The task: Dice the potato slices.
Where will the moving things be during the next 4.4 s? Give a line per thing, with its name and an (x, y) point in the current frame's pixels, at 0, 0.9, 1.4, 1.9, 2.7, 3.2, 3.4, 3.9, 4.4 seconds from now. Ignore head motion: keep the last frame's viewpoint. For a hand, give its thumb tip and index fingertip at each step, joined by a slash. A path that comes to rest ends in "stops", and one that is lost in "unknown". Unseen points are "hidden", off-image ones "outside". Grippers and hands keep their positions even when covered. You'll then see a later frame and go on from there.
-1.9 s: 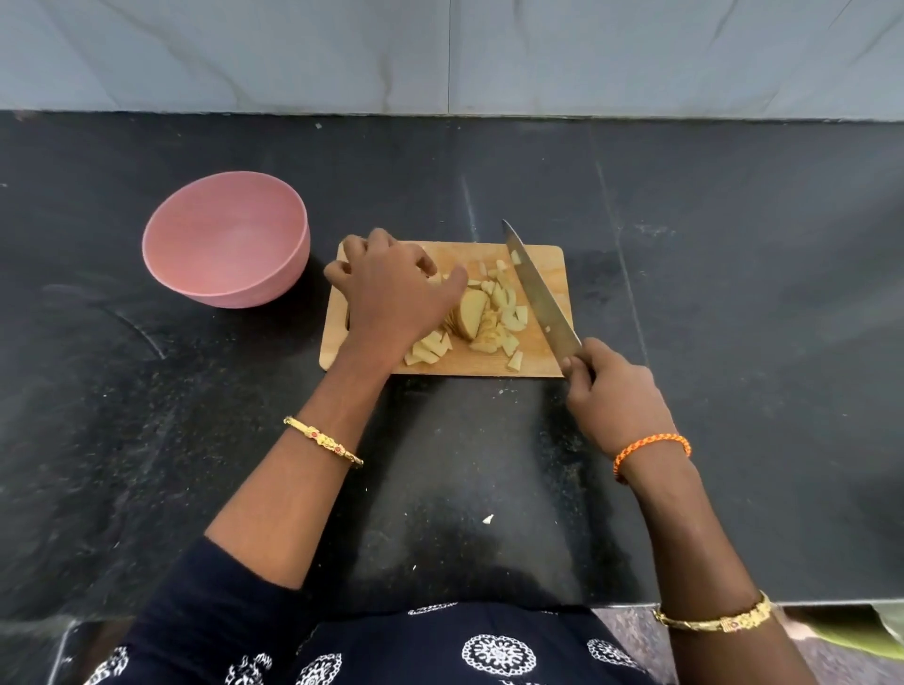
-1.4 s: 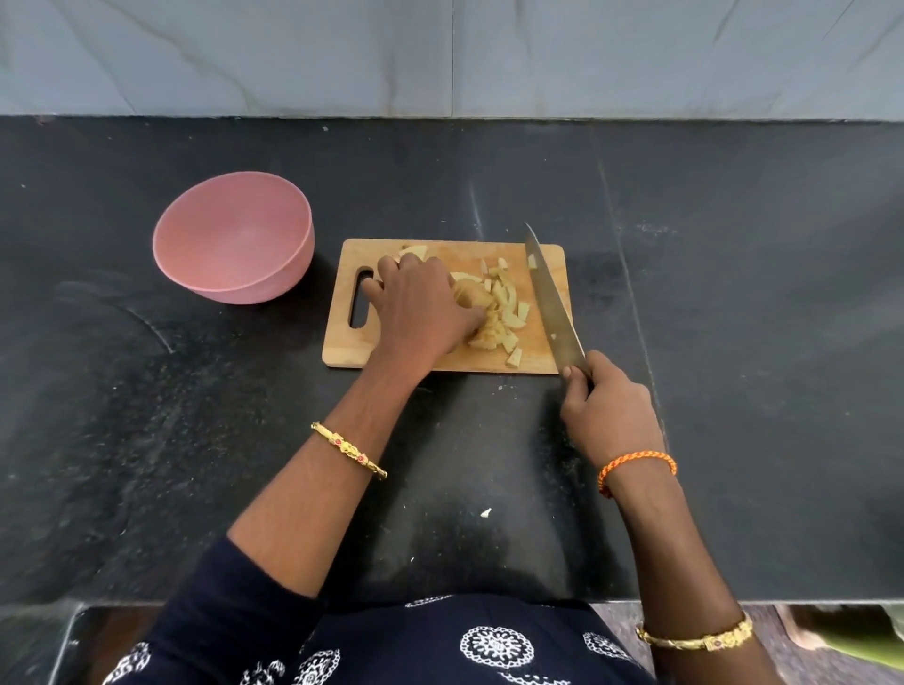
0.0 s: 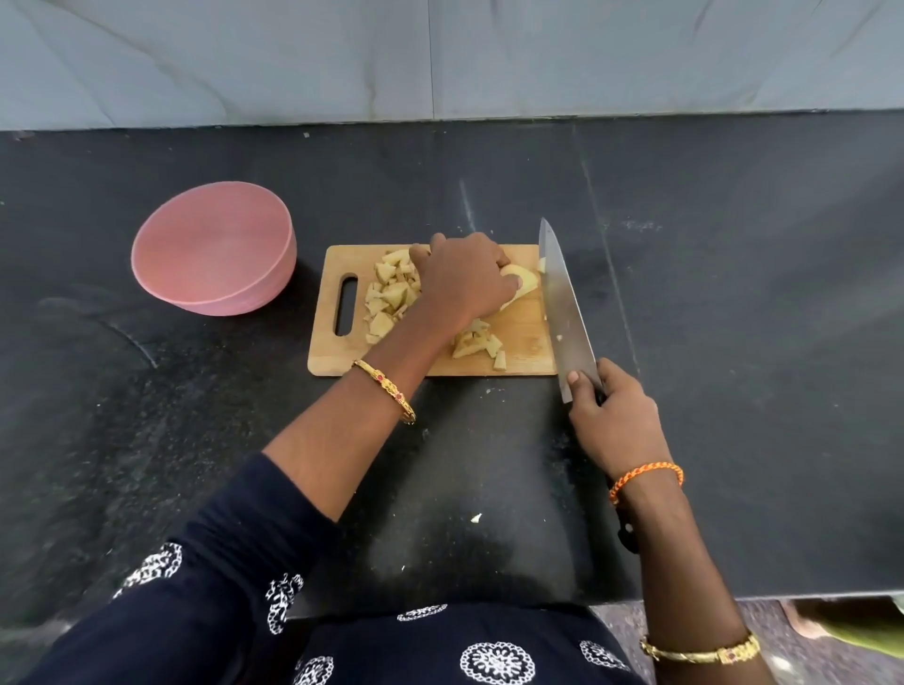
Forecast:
chef's knife with black handle: (569, 336) (548, 304) (536, 294) (534, 309) (525, 298) (519, 322) (540, 333) (518, 307) (515, 322)
stack of potato slices: (516, 281) (504, 274) (505, 272) (502, 275) (496, 276) (495, 277) (496, 277) (492, 279) (487, 281)
left hand: (518, 268)/(509, 259) (517, 284)/(505, 237) (520, 287)/(495, 252) (515, 285)/(492, 256) (501, 291)/(486, 253) (498, 287)/(486, 253) (496, 291)/(486, 245) (496, 287)/(483, 248) (490, 295)/(483, 258)
right hand: (579, 371)/(589, 400) (561, 352)/(569, 373) (547, 342)/(553, 355) (560, 373)/(554, 353) (534, 347)/(539, 348) (534, 390)/(538, 371) (553, 388)/(559, 398) (527, 360)/(532, 353) (525, 389)/(530, 370)

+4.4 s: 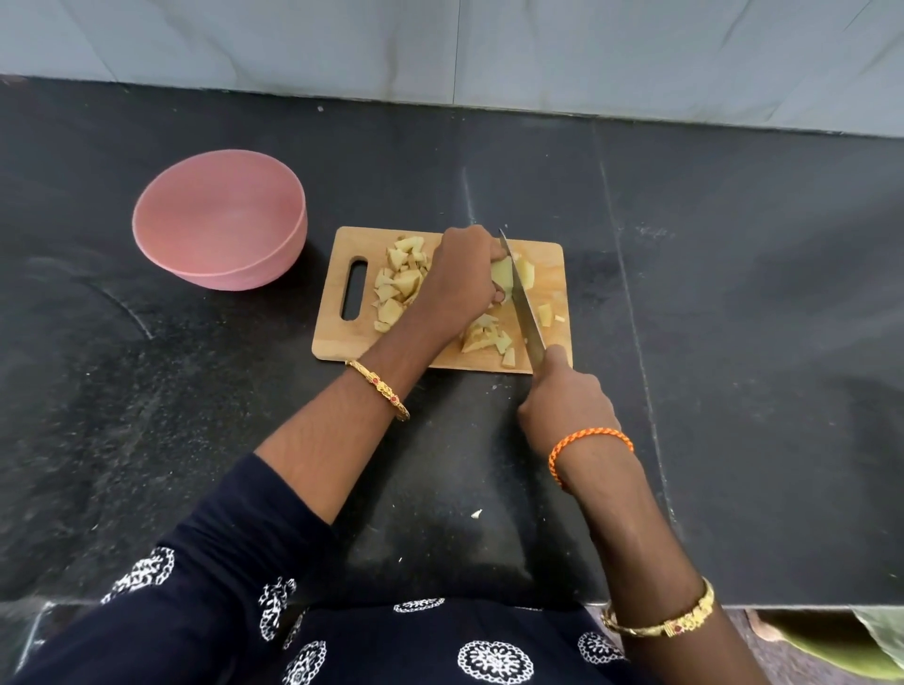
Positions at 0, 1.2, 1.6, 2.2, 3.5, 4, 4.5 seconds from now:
chef's knife with black handle: (528, 319) (523, 315) (539, 334) (552, 319) (525, 316) (524, 318) (559, 304)
stack of potato slices: (501, 275) (496, 276) (494, 277) (494, 276) (483, 271) (483, 271) (499, 273)
left hand: (504, 290)/(499, 252) (489, 289)/(494, 259) (491, 281)/(496, 254) (488, 282)/(494, 253) (477, 275)/(468, 194) (477, 277)/(474, 207) (515, 295)/(499, 241)
right hand: (534, 388)/(539, 369) (545, 392)/(546, 374) (560, 388)/(558, 375) (560, 365)/(562, 382) (550, 373)/(550, 370) (545, 382)/(544, 364) (583, 349)/(575, 360)

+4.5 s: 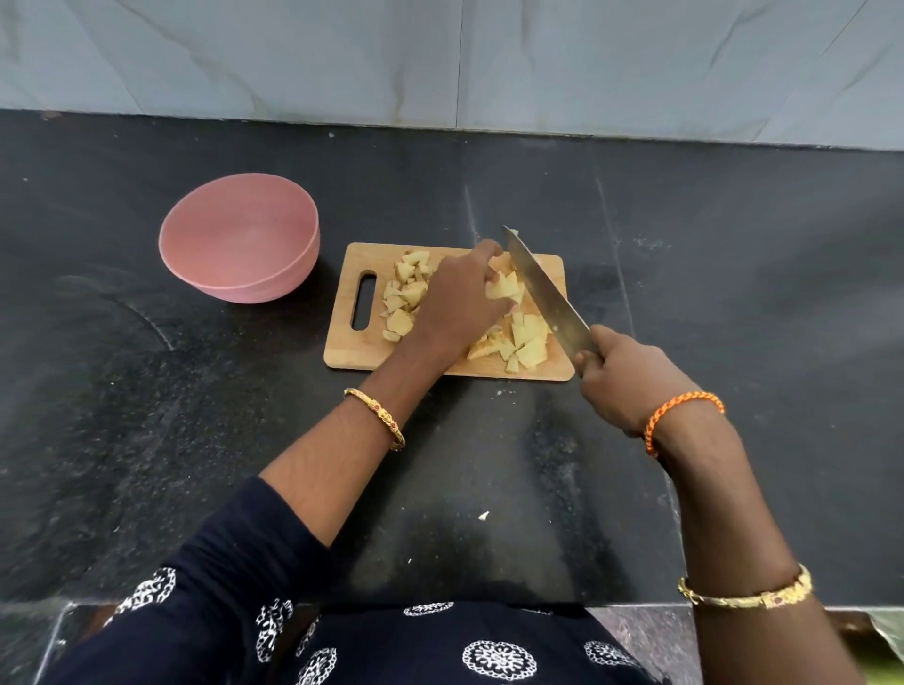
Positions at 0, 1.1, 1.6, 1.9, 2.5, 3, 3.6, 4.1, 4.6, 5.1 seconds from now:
chef's knife with black handle: (559, 311) (589, 311) (566, 304) (570, 333) (556, 326) (611, 321) (590, 323) (590, 331) (588, 327) (630, 328)
left hand: (518, 304)/(501, 253) (522, 254)/(512, 240) (527, 270)/(523, 257) (527, 268)/(525, 256) (497, 261)/(507, 257) (566, 405)/(592, 375) (530, 338)/(526, 336) (552, 366)/(547, 350) (530, 370)/(533, 368) (536, 338)/(541, 335)
right hand: (583, 353)/(576, 364) (605, 354)/(604, 373) (576, 339)/(572, 348) (587, 381)/(584, 388) (577, 363)/(572, 377) (614, 353)/(611, 366) (595, 357)/(589, 370) (591, 367)/(595, 390) (588, 362)/(592, 385) (629, 361)/(634, 389)

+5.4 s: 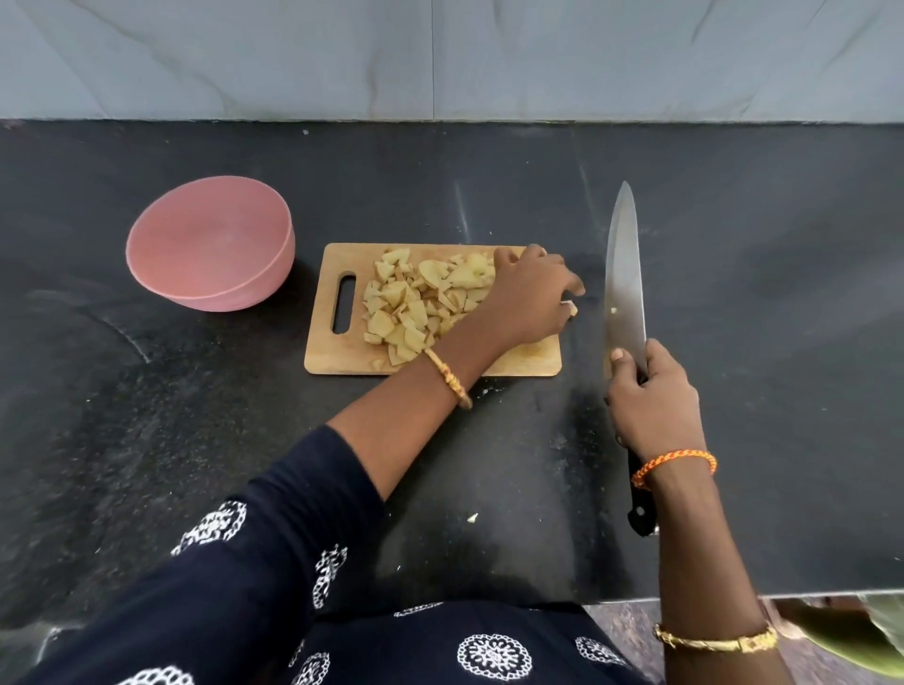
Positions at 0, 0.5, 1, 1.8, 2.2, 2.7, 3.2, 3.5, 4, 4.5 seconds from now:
chef's knife with black handle: (624, 311) (612, 299) (532, 313) (527, 319) (505, 314) (571, 306) (556, 314) (543, 303) (562, 310) (536, 306)
single potato slice: (434, 273) (433, 272) (432, 271) (426, 231) (423, 225) (493, 262) (517, 287) (512, 289) stops
small potato chunk: (569, 308) (521, 248) hidden hidden hidden hidden hidden hidden hidden hidden
left hand: (571, 297)/(585, 288) (530, 244)/(527, 251) (415, 271)/(433, 250) (416, 228)/(418, 221) (408, 216)/(414, 215) (483, 254)/(483, 252) (521, 294)/(517, 269) (514, 286)/(513, 266) (500, 284)/(501, 244) (501, 280)/(498, 231)
right hand: (621, 347)/(628, 377) (609, 334)/(615, 362) (546, 361)/(546, 374) (539, 368)/(541, 377) (544, 356)/(539, 361) (578, 354)/(584, 373) (570, 352)/(580, 382) (556, 344)/(560, 352) (578, 356)/(583, 376) (551, 353)/(553, 353)

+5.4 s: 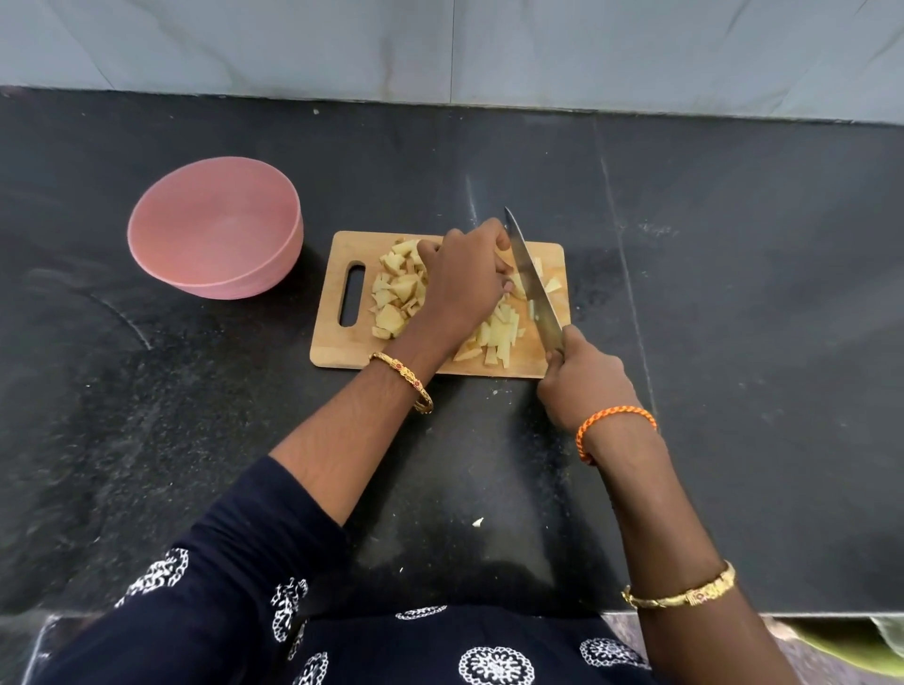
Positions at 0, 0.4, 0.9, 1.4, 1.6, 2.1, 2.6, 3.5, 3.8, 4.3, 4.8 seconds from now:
chef's knife with black handle: (542, 302) (557, 336) (542, 310) (556, 342) (557, 322) (546, 320) (549, 315) (565, 317) (562, 298) (594, 301) (541, 317)
left hand: (511, 270)/(506, 237) (512, 271)/(508, 242) (507, 269)/(504, 252) (513, 268)/(510, 253) (510, 267)/(506, 248) (512, 269)/(509, 249) (508, 268)/(505, 251) (543, 245)/(518, 221) (538, 282)/(523, 265) (490, 259)/(483, 258) (465, 241)/(476, 235)
right hand: (552, 353)/(552, 350) (575, 384)/(572, 393) (550, 350)/(549, 355) (568, 393)/(566, 401) (571, 367)/(569, 380) (553, 366)/(552, 364) (560, 356)/(556, 366) (562, 349)/(552, 362) (557, 332)/(549, 346) (602, 344)/(598, 361) (577, 346)/(576, 356)

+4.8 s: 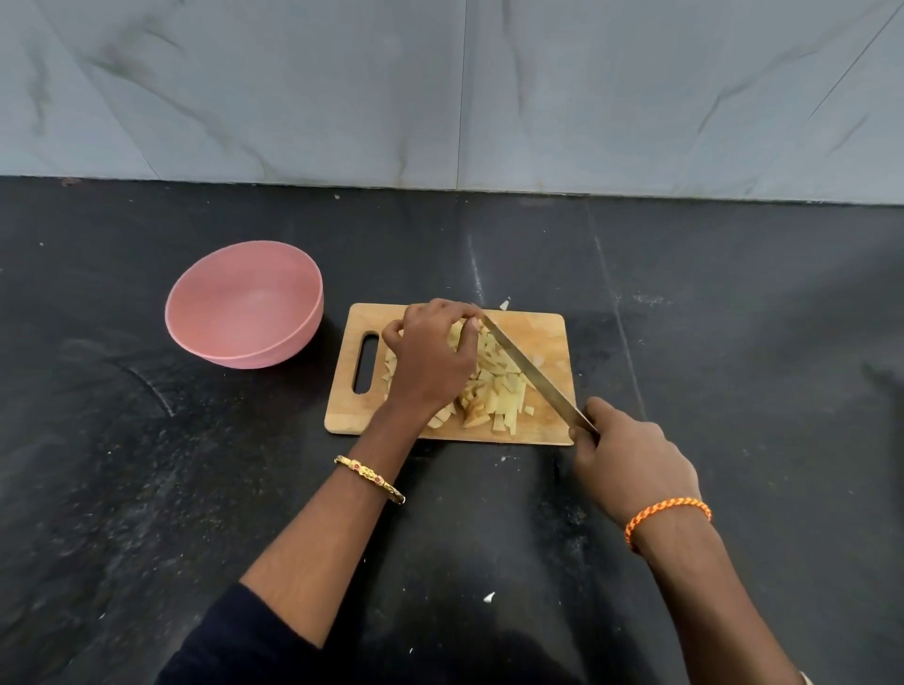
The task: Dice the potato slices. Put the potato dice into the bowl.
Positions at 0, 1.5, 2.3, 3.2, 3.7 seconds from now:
chef's knife with black handle: (545, 387) (604, 365) stops
pile of diced potato: (480, 379) (480, 379) (480, 379) (460, 376) (475, 370)
left hand: (472, 315)/(482, 309) (467, 271)/(472, 278) (366, 331)/(379, 315) (454, 319)/(449, 308) (465, 314)/(476, 318)
right hand: (581, 414)/(580, 423) (537, 301)/(530, 304) (511, 293)/(518, 272) (429, 423)/(471, 316) (445, 398)/(458, 328)

